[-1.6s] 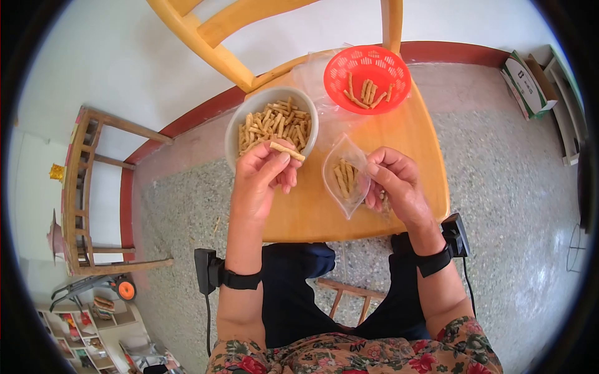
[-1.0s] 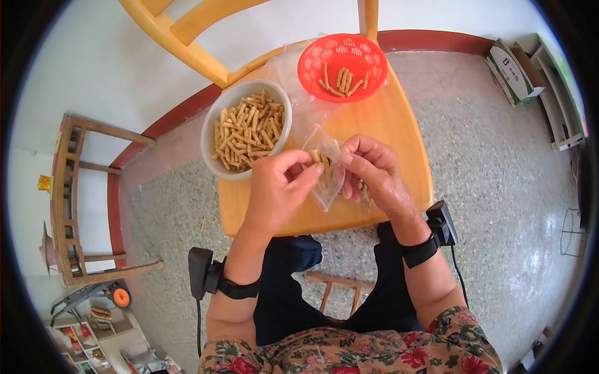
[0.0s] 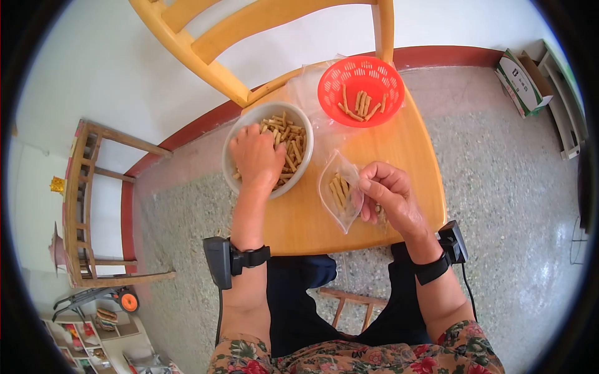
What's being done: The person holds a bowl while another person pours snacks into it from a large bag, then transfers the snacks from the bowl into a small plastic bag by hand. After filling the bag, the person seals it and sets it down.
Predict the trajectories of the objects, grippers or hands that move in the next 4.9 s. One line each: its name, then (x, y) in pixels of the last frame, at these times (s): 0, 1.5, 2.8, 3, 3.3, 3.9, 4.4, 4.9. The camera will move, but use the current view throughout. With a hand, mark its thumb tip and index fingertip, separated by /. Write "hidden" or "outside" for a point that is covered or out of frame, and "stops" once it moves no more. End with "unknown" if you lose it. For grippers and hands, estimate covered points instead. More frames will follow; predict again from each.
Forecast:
clear zip bag of snack sticks: (344, 192) (349, 198) (361, 218) (355, 222) (360, 217) (347, 216) (338, 211) (344, 200)
left hand: (278, 146)/(272, 146) (337, 190)/(330, 195) (354, 216)/(343, 211) (350, 221)/(345, 209) (335, 221)/(335, 206) (310, 207)/(319, 199) (298, 203)/(304, 190) (308, 229)/(297, 215)
right hand: (363, 180)/(362, 189) (364, 180)/(362, 190) (374, 190)/(369, 198) (365, 197)/(362, 205) (370, 166)/(356, 158) (357, 169)/(338, 160) (357, 161)/(349, 165) (370, 145)/(365, 149)

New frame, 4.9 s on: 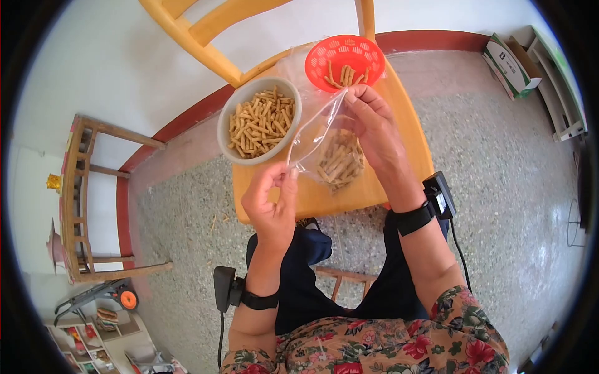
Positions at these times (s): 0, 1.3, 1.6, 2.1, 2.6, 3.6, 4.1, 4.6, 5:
clear zip bag of snack sticks: (329, 145) (348, 157) (356, 155) (350, 153) (338, 160) (338, 159) (344, 157) (351, 153) (341, 152)
left hand: (297, 175)/(287, 163) (305, 129)/(309, 132) (306, 148)/(310, 153) (302, 169)/(305, 174) (310, 187)/(311, 192) (309, 185)/(311, 186) (316, 187)/(316, 190) (302, 185)/(306, 185) (281, 167)/(283, 159)
right hand: (350, 94)/(346, 98) (350, 135)/(347, 140) (367, 131)/(365, 121) (376, 174)/(376, 120) (349, 172)/(353, 133) (350, 132)/(347, 127) (323, 117)/(315, 114) (346, 104)/(338, 105) (352, 100)/(347, 102)

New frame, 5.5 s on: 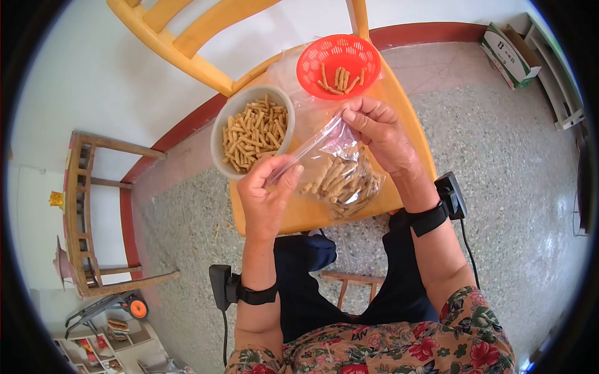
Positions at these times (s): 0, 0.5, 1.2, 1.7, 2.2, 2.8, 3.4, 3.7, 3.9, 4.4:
left hand: (300, 170)/(293, 161) (295, 168)/(295, 163) (305, 165)/(304, 161) (320, 159)/(318, 157) (317, 156)/(315, 159) (324, 154)/(322, 156) (294, 169)/(294, 162) (291, 164)/(292, 160) (296, 159)/(298, 157) (315, 154)/(313, 154)
right hand: (348, 112)/(343, 114) (349, 114)/(342, 117) (340, 132)/(338, 126) (343, 135)/(339, 127) (340, 133)/(335, 121) (331, 147)/(329, 146) (339, 134)/(338, 131) (340, 133)/(337, 130) unknown

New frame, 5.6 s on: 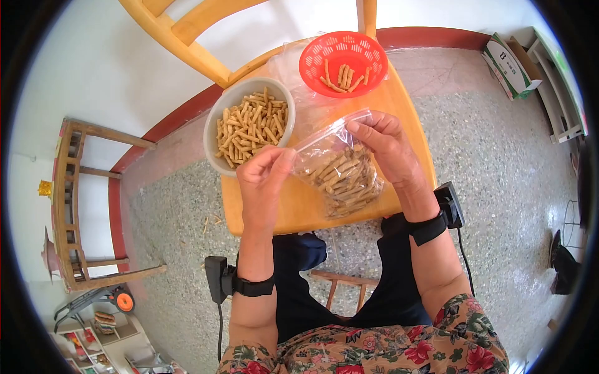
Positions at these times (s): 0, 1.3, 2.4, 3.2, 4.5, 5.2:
clear zip bag of snack sticks: (339, 165) (345, 173) (344, 170) (343, 172) (336, 150) (339, 156)
left hand: (290, 153)/(295, 155) (323, 150)/(323, 149) (301, 163)/(300, 161) (313, 151)/(309, 152) (308, 141)/(299, 123) (312, 132)/(309, 121)

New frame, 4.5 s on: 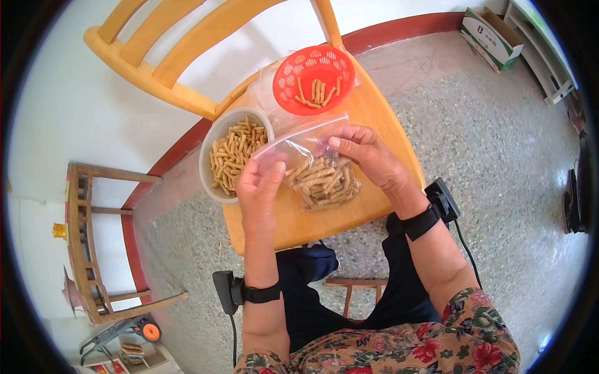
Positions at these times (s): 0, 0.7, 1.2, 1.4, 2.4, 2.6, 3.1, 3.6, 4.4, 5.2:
clear zip bag of snack sticks: (314, 165) (316, 170) (309, 142) (260, 91) (211, 93) (209, 95) stops
white bowl of snack sticks: (236, 154) (236, 154) (236, 154) (236, 154) (236, 154) (236, 154) (236, 154) (239, 156) (254, 172) (254, 172)
left hand: (282, 164)/(273, 148) (283, 156)/(280, 145) (274, 120)/(271, 121) (216, 77)/(217, 80) (188, 89)/(186, 88) (189, 98)/(184, 94) (180, 106)/(172, 97) (208, 157)/(202, 154) (227, 119)/(220, 113) (263, 112)/(261, 109)
right hand: (332, 141)/(320, 143) (337, 142)/(329, 148) (351, 131)/(337, 123) (362, 119)/(347, 110) (333, 121)/(325, 116) (334, 121)/(325, 118) (333, 121)/(326, 118) (342, 131)/(334, 129) (346, 95)/(341, 93) (340, 93)/(335, 98)

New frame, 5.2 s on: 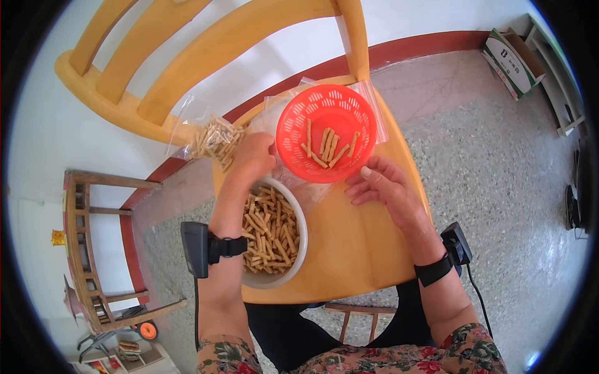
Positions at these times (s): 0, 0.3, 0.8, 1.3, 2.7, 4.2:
empty clear zip bag: (283, 150) (271, 139) (231, 195) (315, 339) (294, 359) (306, 372)
left hand: (269, 158)/(267, 155) (244, 142)/(246, 137) (163, 201)/(156, 188) (269, 345)/(270, 342) (324, 358)/(324, 360) (328, 367)/(327, 366)
right hand: (366, 168)/(358, 165) (366, 166)/(357, 168) (376, 176)/(367, 187) (357, 341)/(344, 340) (326, 364)/(328, 354) (333, 371)/(331, 366)

